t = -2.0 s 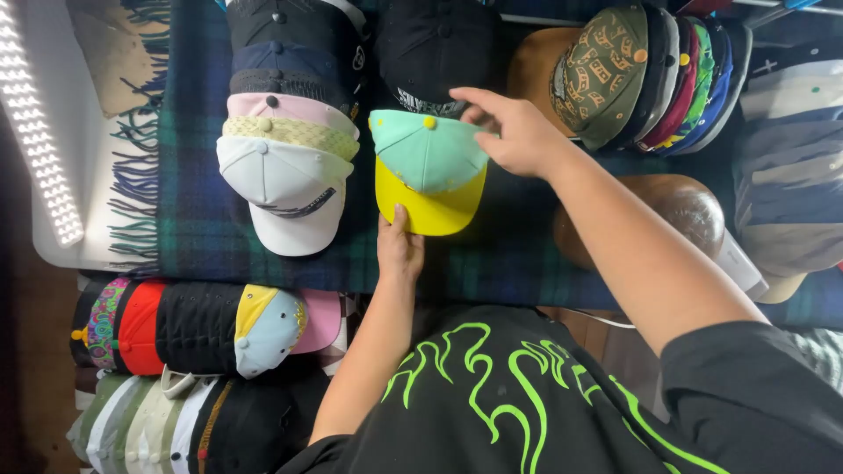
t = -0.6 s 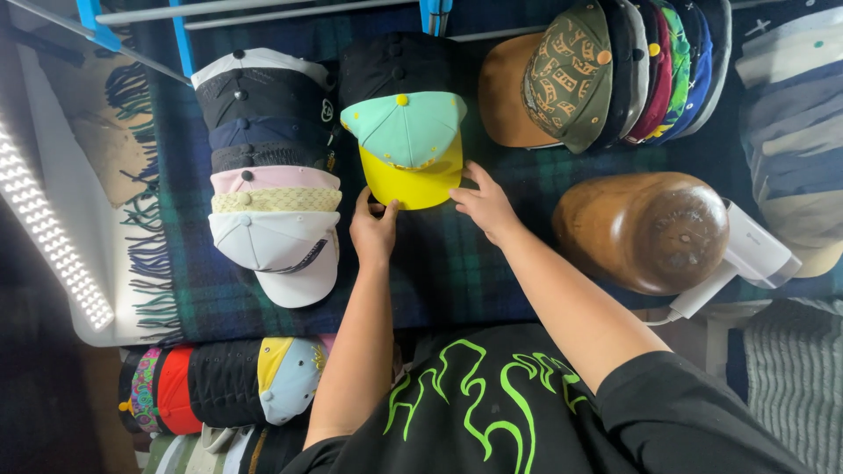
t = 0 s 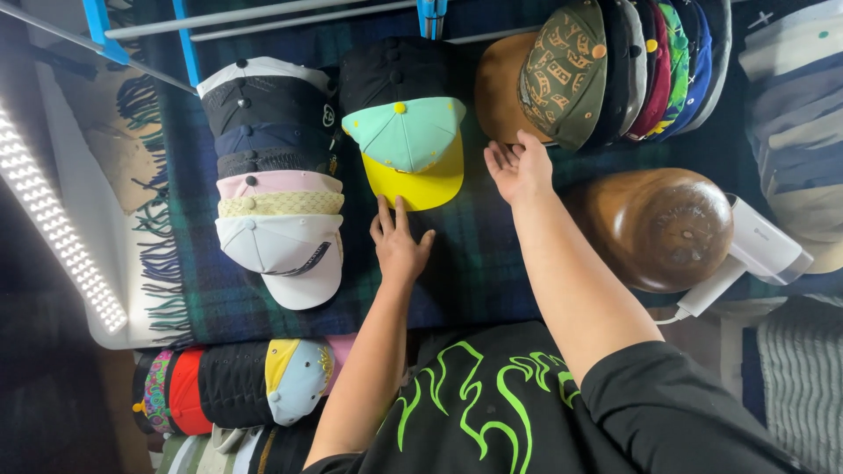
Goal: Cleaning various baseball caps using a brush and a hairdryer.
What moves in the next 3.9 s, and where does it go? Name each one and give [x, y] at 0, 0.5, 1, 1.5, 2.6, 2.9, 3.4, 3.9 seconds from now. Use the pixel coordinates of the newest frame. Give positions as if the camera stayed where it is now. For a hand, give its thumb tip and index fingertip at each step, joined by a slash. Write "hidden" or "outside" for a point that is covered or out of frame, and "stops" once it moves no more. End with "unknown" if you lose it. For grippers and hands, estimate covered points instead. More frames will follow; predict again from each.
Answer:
olive cap with tan brim: [548, 79] [584, 62] [601, 165] [806, 246] [642, 222] [630, 229] [605, 229] [626, 233]
left hand: [429, 235]/[396, 197] [429, 223]/[403, 197] [537, 223]/[529, 211] [726, 287]/[686, 264] [561, 226]/[536, 213] [562, 242]/[542, 224] [541, 266]/[527, 263] [583, 305]/[579, 305]
right hand: [523, 132]/[518, 148] [575, 123]/[571, 126] [662, 248]/[638, 229] [827, 212]/[796, 214] [737, 221]/[726, 203] [734, 213]/[726, 198] [676, 188]/[666, 176] [727, 185]/[708, 180]

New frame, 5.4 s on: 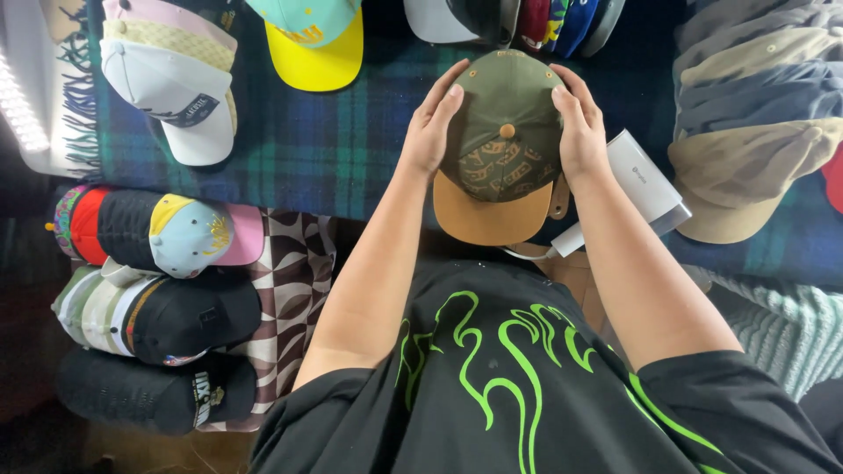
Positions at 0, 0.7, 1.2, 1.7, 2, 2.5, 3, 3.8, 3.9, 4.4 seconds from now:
wooden cleaning brush: [561, 198] [561, 198] [569, 170] [521, 321] [436, 314] [409, 280] [404, 275] [482, 329] [467, 275] [459, 298]
left hand: [458, 88]/[468, 64] [420, 139]/[426, 121] [450, 214]/[438, 218] [442, 223]/[445, 227] [410, 186]/[440, 208] [395, 192]/[439, 220] [394, 188]/[429, 220] [433, 205]/[441, 217] [447, 222]/[452, 218] [445, 221]/[451, 217]
right hand: [559, 89]/[548, 69] [584, 171]/[585, 155] [545, 202]/[573, 165] [527, 320]/[556, 300] [482, 297]/[486, 280] [467, 269]/[467, 246] [442, 260]/[453, 251] [483, 324]/[509, 304] [472, 269]/[494, 247] [463, 312]/[491, 290]

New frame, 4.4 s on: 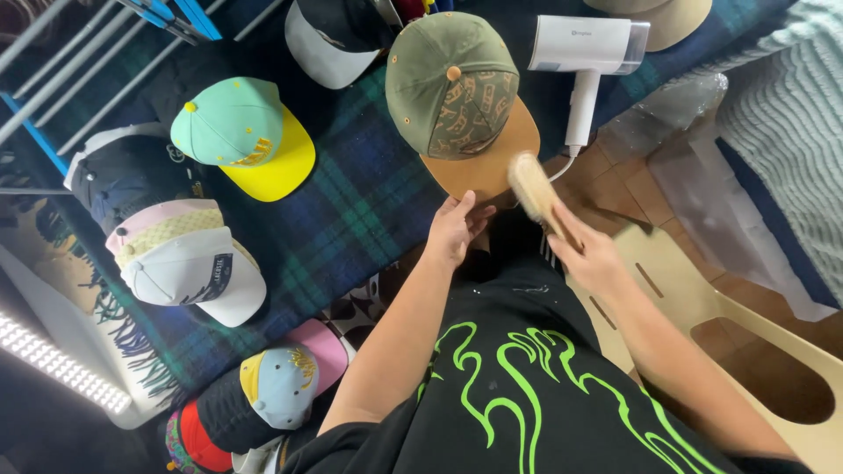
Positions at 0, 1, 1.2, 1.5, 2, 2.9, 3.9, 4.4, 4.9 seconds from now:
wooden cleaning brush: [541, 200] [533, 102] [538, 62] [546, 52] [436, 132] outside [381, 41] [558, 121] [497, 24]
left hand: [472, 192]/[474, 189] [470, 190]/[470, 188] [469, 191]/[475, 189] [468, 197]/[475, 193] [467, 193]/[476, 191] [464, 192]/[472, 184] [469, 192]/[478, 191] [473, 192]/[475, 193] [452, 174]/[452, 179]
right hand: [551, 243]/[557, 206] [529, 149]/[541, 114] [545, 106]/[554, 69] [560, 94]/[560, 60] [493, 143]/[455, 133] outside [390, 12]/[377, 23] [599, 142]/[588, 120] [519, 44]/[512, 29]

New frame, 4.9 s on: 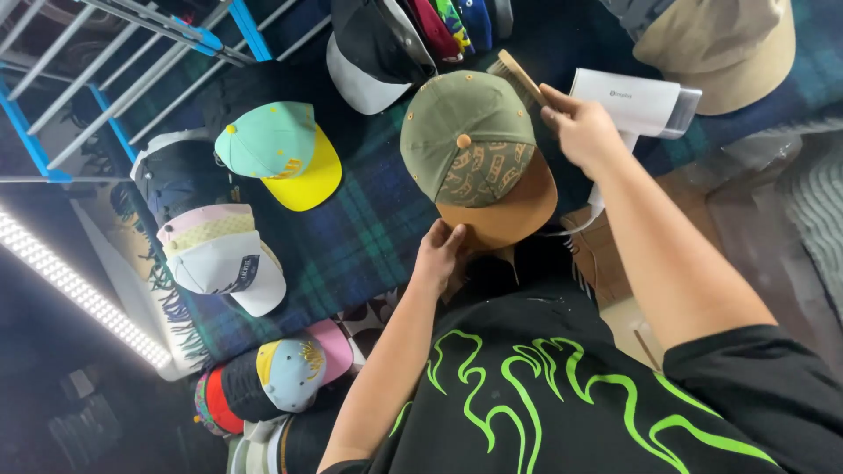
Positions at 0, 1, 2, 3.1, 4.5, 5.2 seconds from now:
olive cap with tan brim: [474, 155] [478, 143] [473, 152] [474, 161] [426, 185] [433, 189]
wooden cleaning brush: [527, 84] [428, 218] [545, 136] [547, 121] [554, 150] [554, 150]
left hand: [462, 224]/[462, 227] [422, 220]/[459, 219] [458, 230]/[457, 236] [464, 210]/[460, 205] [356, 201]/[392, 185] [369, 219]/[391, 204]
right hand: [546, 110]/[543, 88] [462, 237]/[455, 230] [547, 163]/[556, 134] [556, 154]/[556, 131] [467, 138]/[462, 132] [602, 164]/[636, 152]

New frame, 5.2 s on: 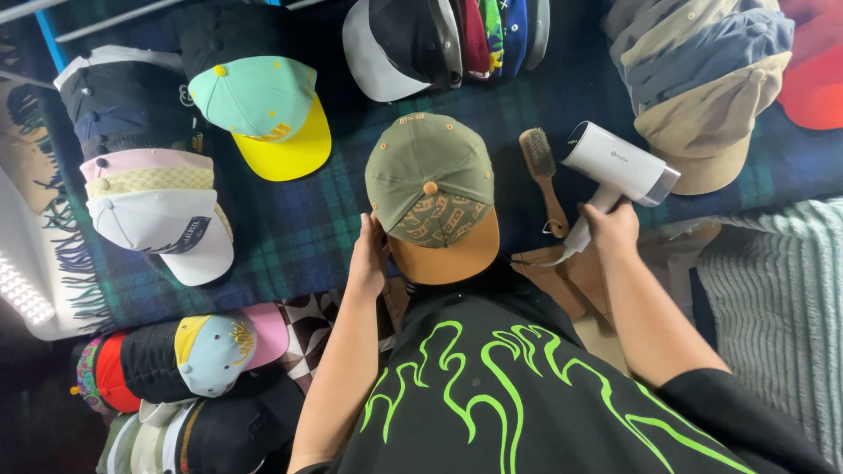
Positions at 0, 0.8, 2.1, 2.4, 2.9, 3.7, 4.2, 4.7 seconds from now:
olive cap with tan brim: [432, 195] [435, 194] [437, 188] [433, 189] [430, 206] [417, 216] [415, 204] [426, 191]
white hairdryer-style steamer: [618, 169] [569, 164] [554, 89] [510, 105] [403, 134] [387, 155] [414, 213] [438, 277]
left hand: [363, 210]/[382, 198] [365, 214]/[382, 197] [380, 217]/[383, 202] [409, 249]/[393, 224] [404, 274]/[392, 243] [395, 301]/[387, 259] [389, 305]/[387, 263] [388, 280]/[386, 246]
right hand: [580, 208]/[607, 205] [557, 224]/[573, 197] [563, 168]/[586, 109] [538, 187]/[532, 140] [460, 200]/[430, 129] [443, 215]/[403, 161] [449, 275]/[433, 229] [464, 327]/[464, 282]

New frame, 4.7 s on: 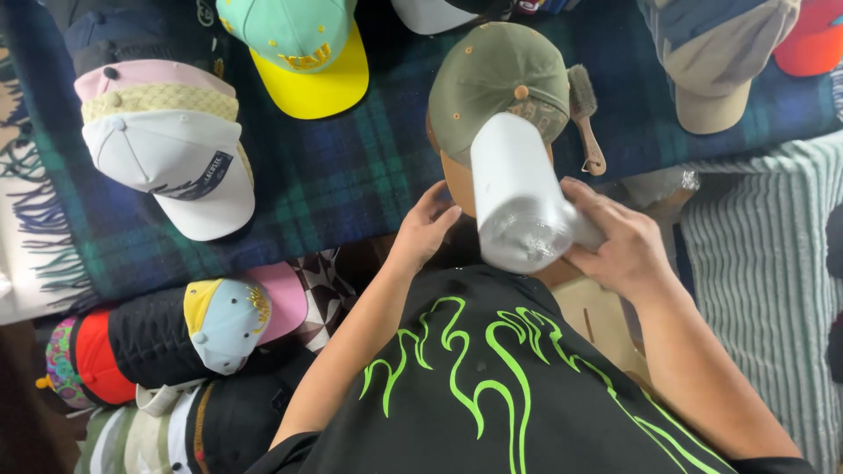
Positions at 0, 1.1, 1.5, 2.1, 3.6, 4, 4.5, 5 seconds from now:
olive cap with tan brim: [498, 112] [496, 114] [495, 116] [494, 119] [476, 129] [496, 121] [507, 120] [504, 120]
white hairdryer-style steamer: [522, 195] [483, 231] [545, 222] [577, 183] outside outside outside outside
left hand: [457, 209]/[444, 180] [414, 187]/[451, 190] [428, 185]/[455, 190] [494, 147]/[464, 172] [478, 185]/[458, 194] [494, 180]/[462, 186] [489, 186]/[454, 182] [456, 173]/[451, 166]
right hand: [556, 242]/[565, 188] [540, 245]/[533, 222] [606, 222]/[596, 200] [636, 165]/[618, 145] [633, 78]/[651, 7] [687, 17]/outside outside [513, 9]/outside

